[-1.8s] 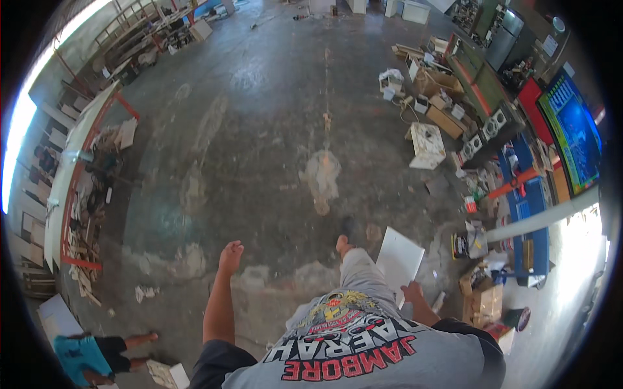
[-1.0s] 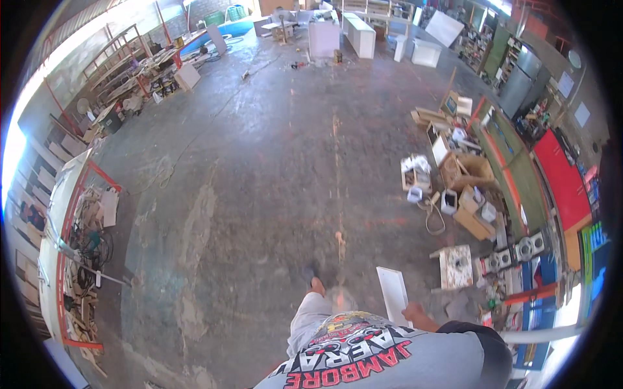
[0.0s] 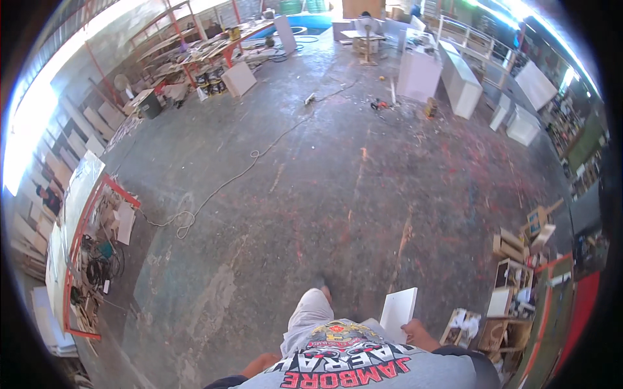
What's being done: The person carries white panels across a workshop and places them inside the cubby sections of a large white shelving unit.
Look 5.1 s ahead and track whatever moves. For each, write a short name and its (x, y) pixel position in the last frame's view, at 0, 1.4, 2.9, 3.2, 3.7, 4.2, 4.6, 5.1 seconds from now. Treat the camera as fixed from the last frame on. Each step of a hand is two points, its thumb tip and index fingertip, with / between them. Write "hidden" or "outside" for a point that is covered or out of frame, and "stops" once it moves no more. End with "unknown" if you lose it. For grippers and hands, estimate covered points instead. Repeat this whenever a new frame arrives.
white rectangular panel: (397, 315) (353, 116) (306, 55) (309, 51) (315, 46) (319, 36) stops
left hand: (280, 362)/(280, 361) (280, 141)/(281, 147) (260, 67)/(259, 70) (252, 43)/(251, 44) (267, 40)/(266, 42) (274, 33)/(273, 36) stops
right hand: (399, 326)/(404, 328) (358, 118)/(364, 120) (308, 55)/(311, 56) (310, 50)/(313, 51) (316, 44)/(319, 46) (321, 35)/(323, 36) stops

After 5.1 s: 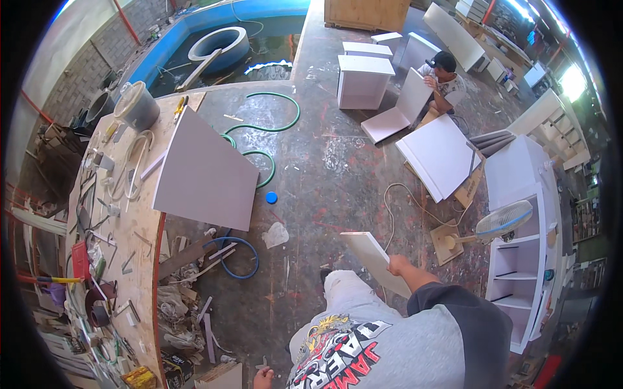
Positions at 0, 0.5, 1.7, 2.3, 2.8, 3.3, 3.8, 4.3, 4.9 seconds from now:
white rectangular panel: (376, 262) (369, 271) (251, 373) outside outside outside outside outside outside
left hand: (270, 369)/(268, 366) (273, 378)/(271, 374) outside outside outside outside outside outside outside
right hand: (387, 268)/(390, 262) (379, 278)/(381, 271) (256, 367)/(253, 362) outside outside outside outside stops

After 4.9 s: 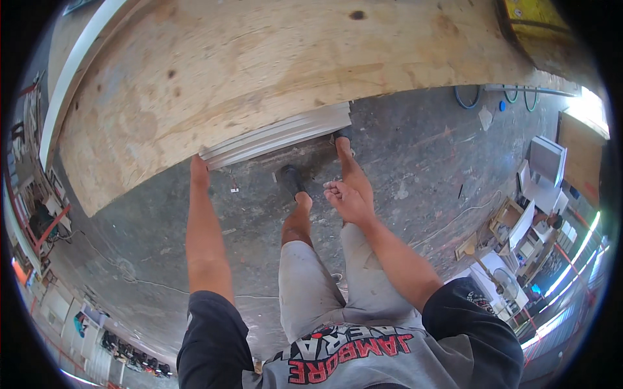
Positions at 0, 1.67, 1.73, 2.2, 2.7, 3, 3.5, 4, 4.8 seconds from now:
white rectangular panel: (278, 144) (285, 161) (287, 163) (284, 165) (287, 164) (286, 162) (288, 163) (285, 161) (282, 157)
white rectangular panel: (277, 137) (283, 152) (286, 155) (283, 158) (285, 157) (285, 155) (286, 155) (282, 154) (280, 149)
pair of white panels: (275, 129) (278, 142) (281, 145) (279, 148) (282, 147) (282, 145) (282, 146) (276, 145) (277, 140)
left hand: (192, 143)/(198, 142) (195, 145)/(213, 148) (203, 148)/(217, 152) (209, 159)/(216, 162) (208, 159)/(216, 161) (207, 158)/(217, 159) (200, 154)/(222, 159) (204, 163)/(216, 156) (202, 161)/(214, 155)
right hand: (330, 194)/(329, 186) (361, 115)/(349, 115) (364, 118)/(351, 117) (345, 109)/(331, 122) (346, 107)/(330, 119) (347, 108)/(333, 118) (351, 107)/(338, 115) (350, 109)/(337, 114) (357, 109)/(341, 109)

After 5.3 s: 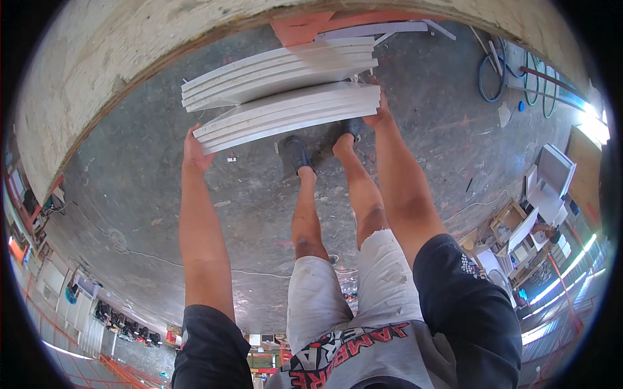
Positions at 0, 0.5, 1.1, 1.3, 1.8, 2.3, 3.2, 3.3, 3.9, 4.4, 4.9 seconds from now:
white rectangular panel: (289, 124) (289, 127) (289, 131) (291, 128) (289, 135) (289, 133) (288, 112) (289, 112) (293, 136) (292, 145) (281, 104)
white rectangular panel: (288, 117) (285, 121) (284, 125) (287, 122) (286, 128) (285, 120) (275, 104) (276, 103) (281, 122) (307, 123) (517, 242)
pair of white panels: (286, 104) (284, 108) (282, 111) (286, 109) (285, 114) (283, 108) (274, 92) (275, 90) (275, 90) (275, 90) hidden
left hand: (197, 125)/(211, 122) (197, 128)/(210, 125) (199, 129)/(214, 128) (201, 128)/(213, 127) (200, 132)/(211, 132) (198, 126)/(208, 125) (188, 109)/(205, 103) (186, 119)/(203, 108) (235, 147)/(233, 148) (239, 162)/(255, 149) (284, 136)/(270, 106)
right hand: (374, 78)/(356, 82) (368, 80)/(352, 85) (364, 82)/(352, 87) (368, 82)/(356, 87) (368, 86)/(357, 90) (363, 85)/(358, 82) (345, 103)/(346, 93) (305, 115)/(300, 103) (285, 129)/(286, 117) (318, 129)/(315, 123) (517, 283)/(528, 260)

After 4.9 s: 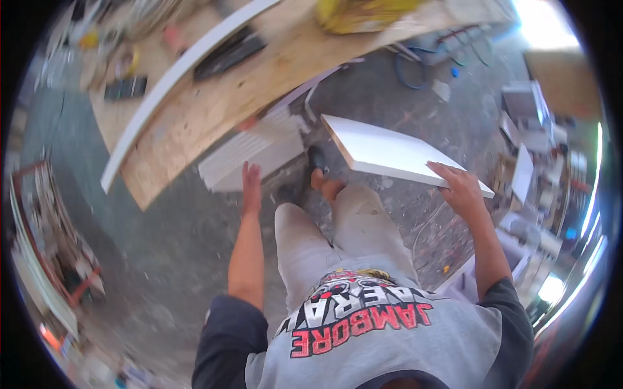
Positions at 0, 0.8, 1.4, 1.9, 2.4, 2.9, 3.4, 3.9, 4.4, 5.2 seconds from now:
white rectangular panel: (258, 161) (270, 146) stops
white rectangular panel: (399, 156) (418, 280) (380, 295) (403, 301) (370, 350) (337, 341) (381, 302) (475, 219) (487, 161) (502, 165)
left hand: (258, 172)/(249, 162) (392, 263)/(392, 249) (363, 312)/(366, 299) (393, 360)/(395, 346) (366, 358)/(373, 355) (326, 356)/(328, 358) (383, 311)/(386, 315) (468, 224)/(476, 222) (500, 178)/(500, 169) (517, 181)/(518, 172)
right hand: (442, 185)/(430, 163) (405, 298)/(448, 298) (397, 272)/(404, 268) (420, 268)/(423, 271) (360, 356)/(373, 353) (297, 352)/(304, 351) (356, 331)/(367, 324) (465, 243)/(471, 231) (484, 170)/(486, 159) (496, 174)/(497, 165)

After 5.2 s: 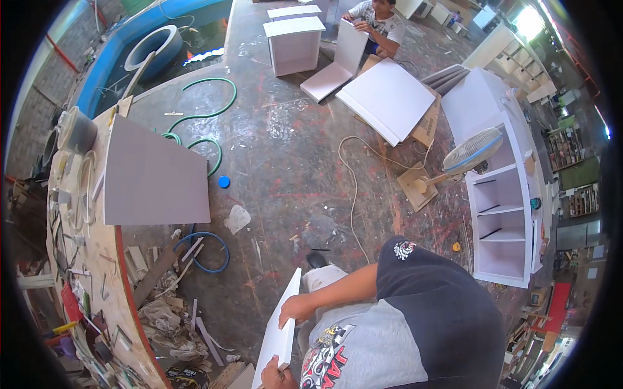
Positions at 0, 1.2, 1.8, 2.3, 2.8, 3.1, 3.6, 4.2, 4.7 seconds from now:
white rectangular panel: (279, 333) outside outside outside outside outside outside outside outside
left hand: (283, 367)/(275, 357) outside outside outside outside outside outside outside outside
right hand: (297, 325)/(282, 327) outside outside outside outside outside outside outside outside

